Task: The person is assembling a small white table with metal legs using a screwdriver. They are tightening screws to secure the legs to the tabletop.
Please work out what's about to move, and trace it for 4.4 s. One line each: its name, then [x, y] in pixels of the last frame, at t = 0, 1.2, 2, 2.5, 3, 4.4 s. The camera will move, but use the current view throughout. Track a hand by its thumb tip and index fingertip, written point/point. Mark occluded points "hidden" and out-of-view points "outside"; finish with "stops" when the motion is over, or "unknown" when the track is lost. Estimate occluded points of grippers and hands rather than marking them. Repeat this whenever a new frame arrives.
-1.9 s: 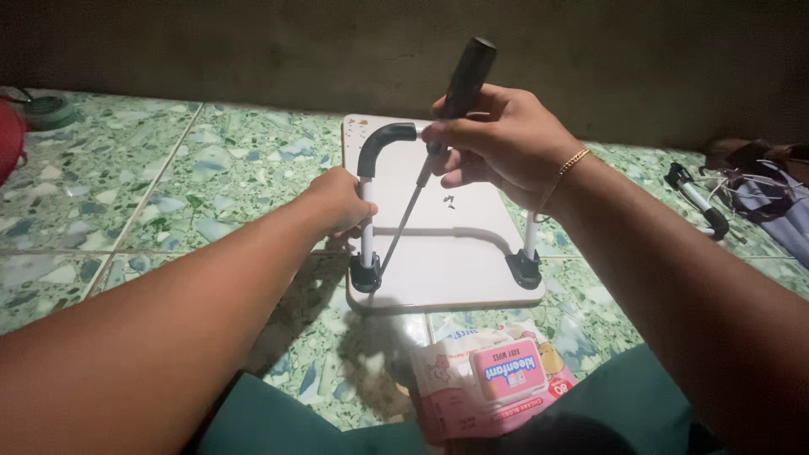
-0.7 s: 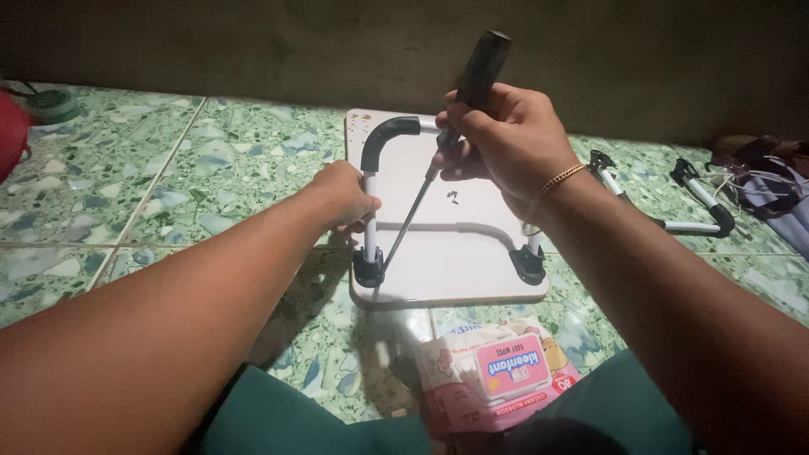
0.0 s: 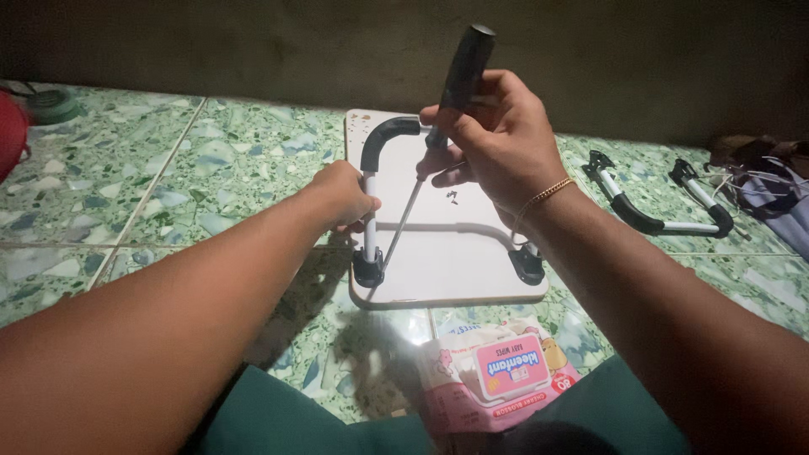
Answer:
right hand: [444, 112]/[457, 93] [438, 103]/[439, 101] [436, 118]/[444, 114] [441, 122]/[445, 112] [433, 120]/[435, 112] [434, 119]/[444, 112]

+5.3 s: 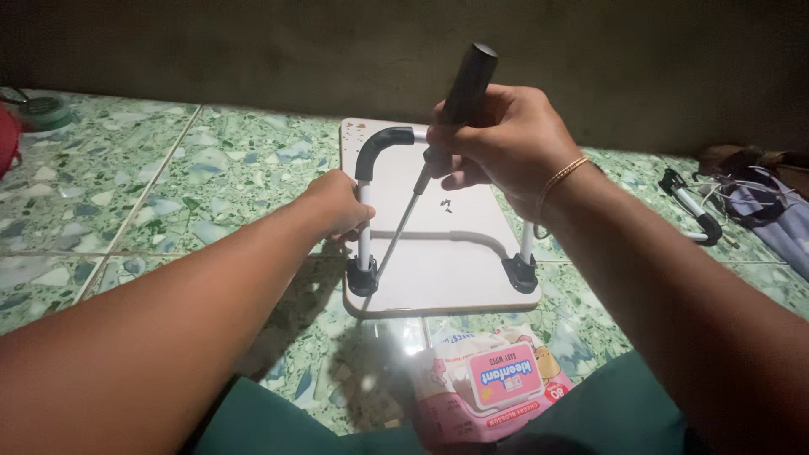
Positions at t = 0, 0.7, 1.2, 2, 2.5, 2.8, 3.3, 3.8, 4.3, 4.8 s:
long black-handled screwdriver: [430, 161] [410, 161] [416, 159] [429, 160] [423, 160] [433, 159] [418, 162] stops
right hand: [435, 134]/[436, 121] [412, 139]/[410, 127] [429, 128]/[428, 111] [432, 131]/[431, 120] [422, 130]/[435, 116] [425, 124]/[437, 122] [418, 142]/[420, 121] [418, 130]/[417, 122] [425, 127]/[424, 123] [415, 131]/[416, 125]

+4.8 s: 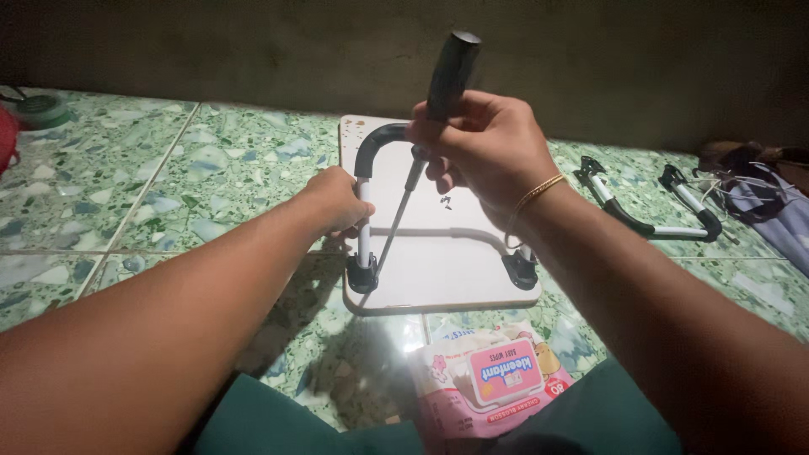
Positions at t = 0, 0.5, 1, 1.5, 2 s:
long black-handled screwdriver: [420, 157] [430, 154] [442, 157] [437, 157] [434, 154]
right hand: [414, 127]/[416, 121] [424, 118]/[442, 117] [438, 124]/[455, 120] [435, 121]/[452, 112] [425, 113]/[431, 118]

